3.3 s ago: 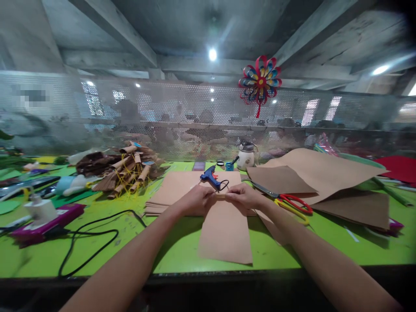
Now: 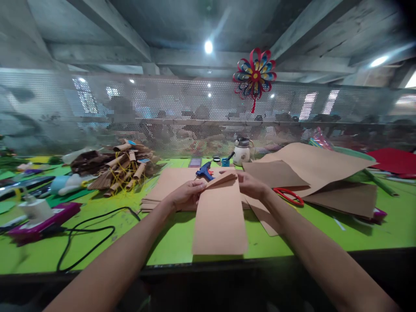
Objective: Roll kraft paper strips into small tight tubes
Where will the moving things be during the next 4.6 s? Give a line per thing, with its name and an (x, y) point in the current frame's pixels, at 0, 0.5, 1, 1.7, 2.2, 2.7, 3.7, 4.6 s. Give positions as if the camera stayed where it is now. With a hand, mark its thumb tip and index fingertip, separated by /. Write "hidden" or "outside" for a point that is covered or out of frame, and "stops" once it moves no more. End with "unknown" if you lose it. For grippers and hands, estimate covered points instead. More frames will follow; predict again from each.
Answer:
tan kraft paper strip: (220, 216) (195, 209) (214, 223) (224, 222) (218, 226) (218, 226) (220, 228) (215, 220)
left hand: (208, 188)/(209, 192) (219, 198)/(221, 208) unknown
right hand: (231, 186)/(222, 175) (225, 195)/(221, 193) (222, 191)/(221, 194) (221, 192)/(220, 190) (219, 196)/(216, 193) (221, 196)/(215, 192) (222, 195)/(216, 193) (221, 196)/(221, 200)

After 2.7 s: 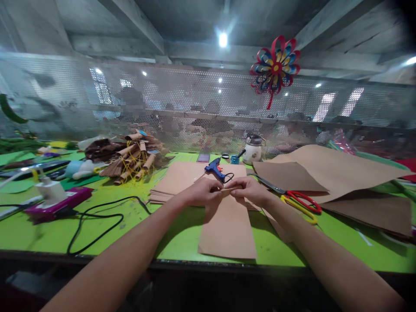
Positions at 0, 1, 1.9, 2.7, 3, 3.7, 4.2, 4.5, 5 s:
tan kraft paper strip: (227, 225) (230, 227) (224, 218) (225, 219) (225, 220) (222, 220) (225, 218) (224, 217) (232, 216)
left hand: (225, 193)/(221, 198) (228, 193)/(222, 201) (220, 194)/(220, 197) (217, 195)/(216, 196) (222, 194)/(218, 196) (224, 193)/(219, 197) (220, 192)/(214, 197) stops
right hand: (232, 194)/(226, 190) (233, 193)/(226, 190) (232, 193)/(231, 198) (232, 194)/(228, 194) (231, 192)/(228, 195) (231, 192)/(231, 197) (234, 191)/(236, 197) (235, 189)/(239, 198) (238, 187)/(240, 194)

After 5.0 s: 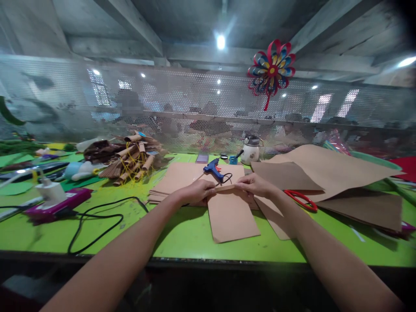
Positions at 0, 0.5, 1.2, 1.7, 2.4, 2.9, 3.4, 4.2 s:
tan kraft paper strip: (231, 215) (240, 215) (236, 212) (232, 214) (234, 217) (245, 233) (217, 205) (223, 218)
left hand: (220, 191)/(212, 197) (224, 191)/(221, 197) (224, 190)/(218, 196) (224, 188)/(219, 195) (222, 184)/(213, 193) (225, 191)/(225, 200) (216, 175)/(221, 179) (220, 188)/(221, 188)
right hand: (236, 186)/(238, 194) (238, 182)/(236, 185) (237, 182)/(237, 187) (236, 184)/(235, 188) (246, 173)/(231, 177) (237, 188)/(225, 186) (235, 179)/(232, 184) (231, 192)/(226, 190)

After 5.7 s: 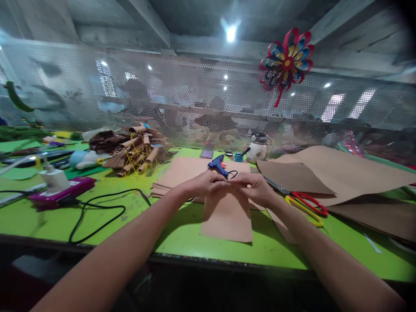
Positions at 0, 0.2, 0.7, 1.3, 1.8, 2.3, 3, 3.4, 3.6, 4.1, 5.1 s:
left hand: (231, 186)/(229, 191) (229, 184)/(230, 188) (228, 189)/(224, 192) (227, 186)/(229, 187) (220, 187)/(220, 191) (221, 186)/(221, 188) (222, 188)/(222, 189) (226, 186)/(227, 185) (226, 185)/(226, 184) (225, 189)/(227, 186) (229, 190)/(226, 190)
right hand: (235, 187)/(229, 184) (238, 186)/(230, 179) (236, 186)/(236, 192) (239, 187)/(234, 191) (237, 187)/(231, 187) (238, 185)/(234, 187) (238, 187)/(233, 187) (237, 186)/(233, 187) (238, 183)/(234, 186) (238, 187)/(235, 189) (237, 188)/(233, 191)

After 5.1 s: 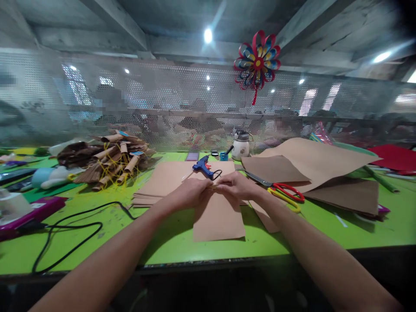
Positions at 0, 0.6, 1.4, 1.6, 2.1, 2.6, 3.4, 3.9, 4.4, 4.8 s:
tan kraft paper strip: (219, 216) (220, 213) (219, 215) (218, 213) (213, 210) (214, 214) (215, 212) (217, 207) (221, 209) (221, 206)
left hand: (211, 190)/(209, 191) (212, 190)/(212, 192) (208, 193)/(206, 198) (209, 192)/(205, 197) (207, 187)/(208, 190) (208, 188)/(206, 194) (207, 188)/(204, 195) (206, 185)/(202, 192) stops
right hand: (217, 188)/(216, 192) (218, 187)/(218, 191) (219, 190)/(216, 192) (219, 189)/(218, 192) (215, 185)/(213, 188) (217, 188)/(214, 191) (219, 184)/(219, 191) (220, 181)/(224, 189) (221, 181)/(226, 188) (222, 179)/(226, 186)

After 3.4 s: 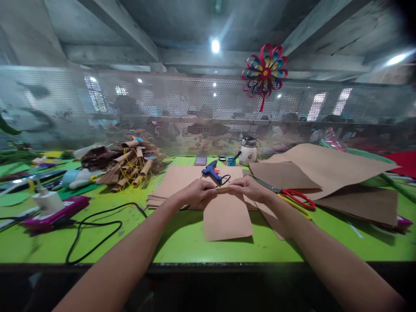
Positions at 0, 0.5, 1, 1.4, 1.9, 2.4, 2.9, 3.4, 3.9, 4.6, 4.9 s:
tan kraft paper strip: (226, 215) (228, 211) (232, 212) (231, 209) (231, 210) (225, 212) (224, 212) (223, 208) (206, 200) (223, 223) (222, 218)
left hand: (218, 192)/(215, 198) (217, 189)/(212, 195) (219, 189)/(211, 198) (216, 188)/(210, 196) (218, 187)/(211, 197) (219, 189)/(215, 195) (218, 191)/(212, 198) (216, 187)/(218, 191) (223, 195)/(230, 201) (222, 191)/(220, 194) (216, 191)/(217, 191)
right hand: (230, 188)/(229, 195) (231, 185)/(234, 193) (232, 185)/(236, 192) (232, 183)/(236, 190) (234, 183)/(236, 190) (229, 186)/(228, 192) (232, 185)/(238, 193) (240, 174)/(230, 170) (233, 190)/(228, 191) (225, 194)/(224, 198) (227, 193)/(226, 195)

